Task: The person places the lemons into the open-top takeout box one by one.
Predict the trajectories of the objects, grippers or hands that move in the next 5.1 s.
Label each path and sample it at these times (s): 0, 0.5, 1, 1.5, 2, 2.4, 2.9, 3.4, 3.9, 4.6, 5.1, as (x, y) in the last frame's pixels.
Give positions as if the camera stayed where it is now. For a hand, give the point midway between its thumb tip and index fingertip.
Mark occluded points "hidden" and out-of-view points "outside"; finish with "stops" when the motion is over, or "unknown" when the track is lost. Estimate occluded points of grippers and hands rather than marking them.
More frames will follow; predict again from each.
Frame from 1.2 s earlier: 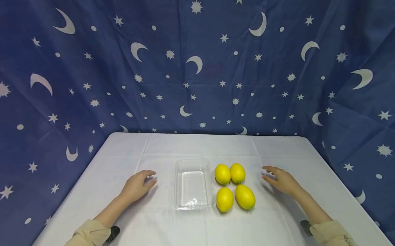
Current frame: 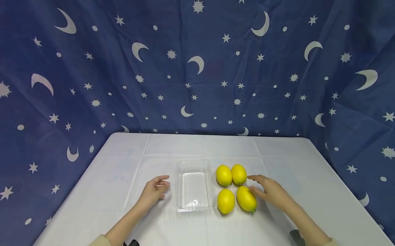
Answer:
yellow lemon: (246, 199) (246, 199) (246, 199) (245, 200) (245, 200) (245, 200) (246, 200) (244, 192) (233, 186) (210, 182) (195, 179)
left hand: (168, 182) (173, 187) stops
right hand: (247, 183) (243, 187) (240, 191) (238, 194) (237, 195) (237, 195) (238, 194) (238, 187) (228, 180) (204, 175) (189, 173)

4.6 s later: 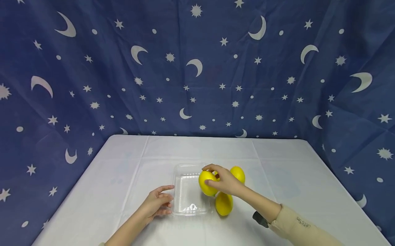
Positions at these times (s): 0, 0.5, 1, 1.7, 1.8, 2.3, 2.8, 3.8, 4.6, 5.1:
yellow lemon: (209, 183) (193, 181) (187, 181) stops
right hand: (202, 176) (188, 174) (180, 175) (184, 174) (184, 174) (184, 173) (186, 170) (198, 178) (218, 191) (218, 196)

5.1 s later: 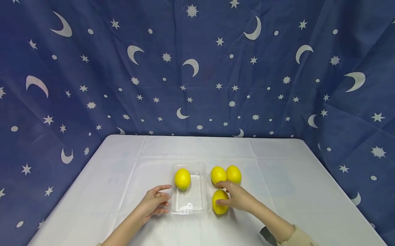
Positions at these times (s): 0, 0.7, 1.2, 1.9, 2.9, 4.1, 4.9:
yellow lemon: (220, 202) (220, 204) (221, 201) (218, 190) (207, 175) (196, 176) (197, 179)
right hand: (214, 195) (214, 201) (216, 198) (214, 187) (203, 172) (191, 174) (191, 178)

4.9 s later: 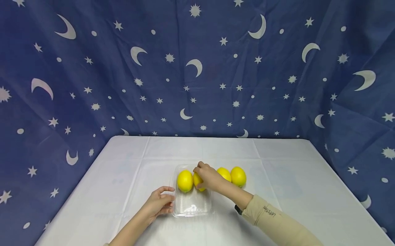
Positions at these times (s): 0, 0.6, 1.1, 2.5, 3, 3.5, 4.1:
right hand: (195, 180) (195, 178) (197, 178) (211, 176) (224, 169) (233, 168) (232, 172)

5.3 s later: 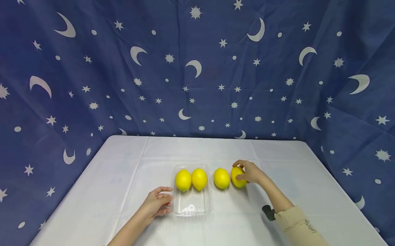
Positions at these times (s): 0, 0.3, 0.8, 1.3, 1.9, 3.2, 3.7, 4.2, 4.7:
yellow lemon: (239, 177) (238, 175) (234, 173) (222, 174) (204, 183) (183, 201) stops
right hand: (234, 173) (234, 171) (230, 168) (219, 170) (200, 179) (179, 197) (180, 197) (180, 197) (183, 194)

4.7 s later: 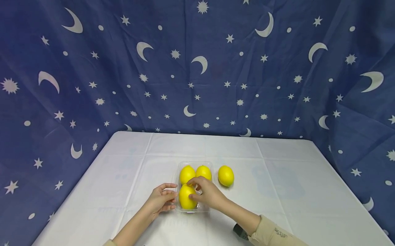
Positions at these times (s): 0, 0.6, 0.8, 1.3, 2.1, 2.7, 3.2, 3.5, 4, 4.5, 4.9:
right hand: (188, 191) (192, 188) (194, 185) (205, 175) (222, 159) (224, 163) (223, 168) (222, 169) (223, 170) (223, 168) (222, 165)

